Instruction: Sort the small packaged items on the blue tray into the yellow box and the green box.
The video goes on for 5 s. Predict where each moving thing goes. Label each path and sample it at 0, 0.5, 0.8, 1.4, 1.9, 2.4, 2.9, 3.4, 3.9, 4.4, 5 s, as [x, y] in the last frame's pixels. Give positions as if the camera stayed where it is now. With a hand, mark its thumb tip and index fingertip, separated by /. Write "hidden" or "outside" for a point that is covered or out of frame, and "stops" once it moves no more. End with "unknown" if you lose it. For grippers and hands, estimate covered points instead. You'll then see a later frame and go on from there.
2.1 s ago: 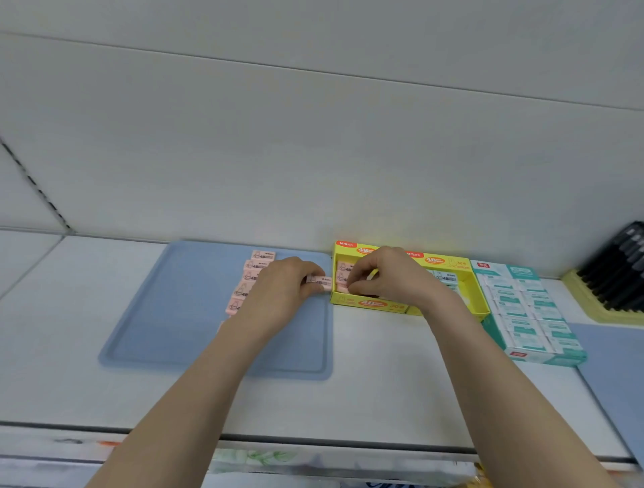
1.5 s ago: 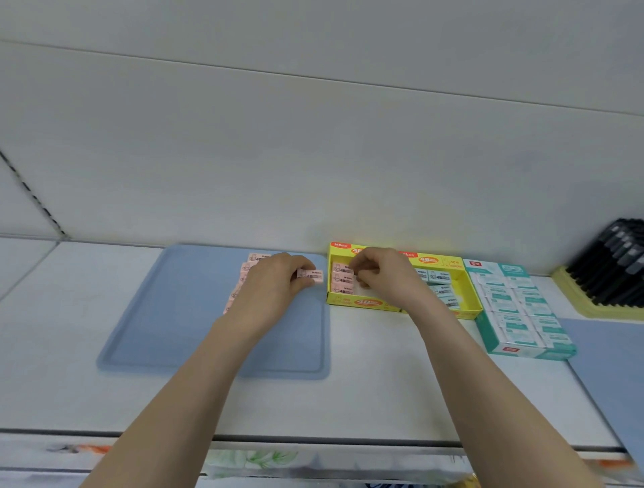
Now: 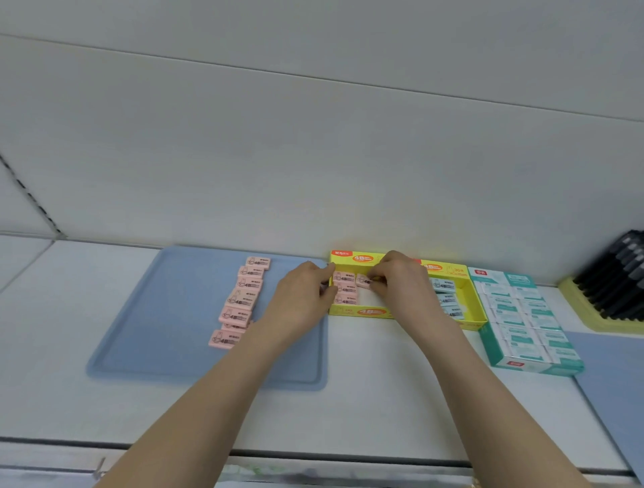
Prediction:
pink wrapped eraser: [258, 263] [258, 263] [258, 263] [257, 265] [345, 251] [363, 289] stops
pink wrapped eraser: [252, 272] [252, 272] [252, 272] [250, 273] [263, 260] [311, 280] [354, 278] [362, 300] stops
pink wrapped eraser: hidden hidden hidden hidden hidden hidden [237, 305] [237, 305] [238, 303] [239, 301] [345, 276]
left hand: [333, 283]/[336, 259] [276, 276]/[277, 258] [233, 278]/[236, 274] [249, 274]/[242, 255] [266, 261]/[263, 256] [305, 278]/[315, 269] [349, 280]/[354, 267] [333, 308]/[336, 285] [262, 300]/[263, 282] [236, 321]/[224, 301] [256, 323]/[252, 305]
right hand: [373, 277]/[369, 275] [346, 261]/[339, 262] [262, 258]/[266, 263] [267, 259]/[265, 255] [354, 255]/[349, 250] [367, 296]/[363, 285] [361, 278]/[360, 269] [367, 301]/[365, 294] [330, 285]/[321, 287] [238, 306]/[244, 296] [353, 274]/[349, 271]

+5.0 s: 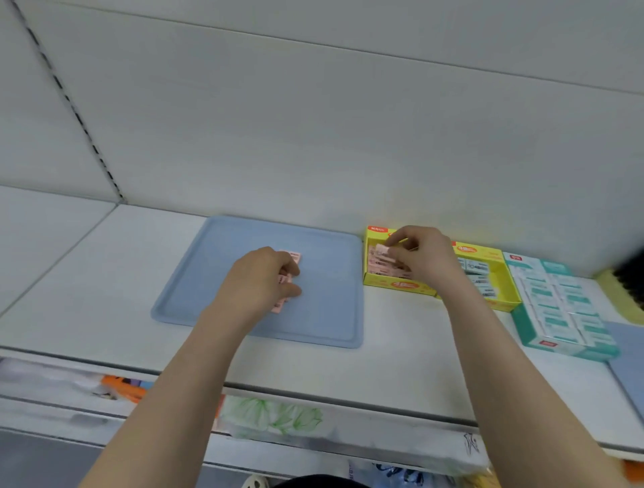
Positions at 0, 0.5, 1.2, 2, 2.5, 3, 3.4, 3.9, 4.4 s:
pink wrapped eraser: [285, 277] [330, 259] [424, 246] [401, 255] [396, 252] [403, 254] stops
pink wrapped eraser: [293, 257] [293, 257] [293, 257] [293, 257] [293, 257] [285, 257] [363, 228] [381, 257] [381, 261]
pink wrapped eraser: hidden hidden [282, 266] [282, 266] [282, 266] [280, 268] [292, 266] [336, 248] [414, 260]
left hand: [300, 286]/[295, 271] [336, 258]/[340, 251] [377, 251]/[378, 244] [376, 253]/[374, 250] [358, 253]/[363, 243] [284, 271]/[272, 260] [289, 265]/[286, 257] [338, 248]/[333, 243] [379, 255]/[379, 242]
right hand: [391, 250]/[388, 246] [395, 251]/[386, 245] [425, 247]/[419, 232] [402, 258]/[402, 253] [399, 246]/[391, 247] [291, 254]/[297, 254] [368, 231]/[370, 225] [384, 260]/[387, 255] [422, 256]/[421, 251]

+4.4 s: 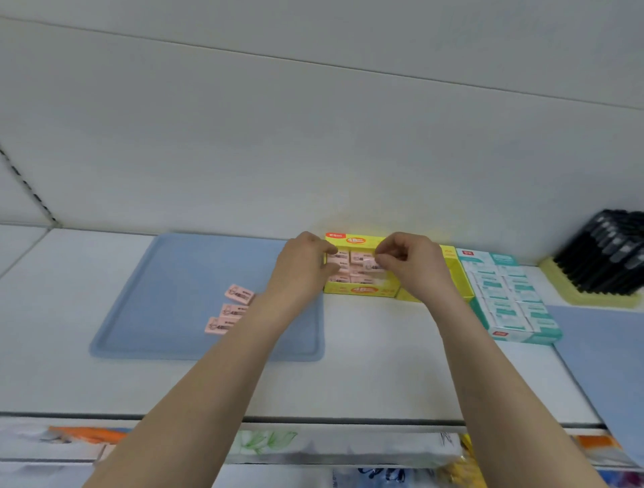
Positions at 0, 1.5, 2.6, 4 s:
pink wrapped eraser: [370, 264] hidden hidden [354, 270]
pink wrapped eraser: [240, 294] [308, 253] [340, 258] hidden
pink wrapped eraser: [233, 312] [245, 296] [364, 258] hidden
pink wrapped eraser: [218, 326] [218, 326] [218, 326] [208, 340]
left hand: [336, 262]/[336, 248] [252, 290]/[242, 291] [341, 266]/[342, 253] [197, 305]/[210, 298]
right hand: [378, 259]/[377, 255] [304, 251]/[309, 249] [372, 255]/[370, 250] [217, 333]/[224, 316]

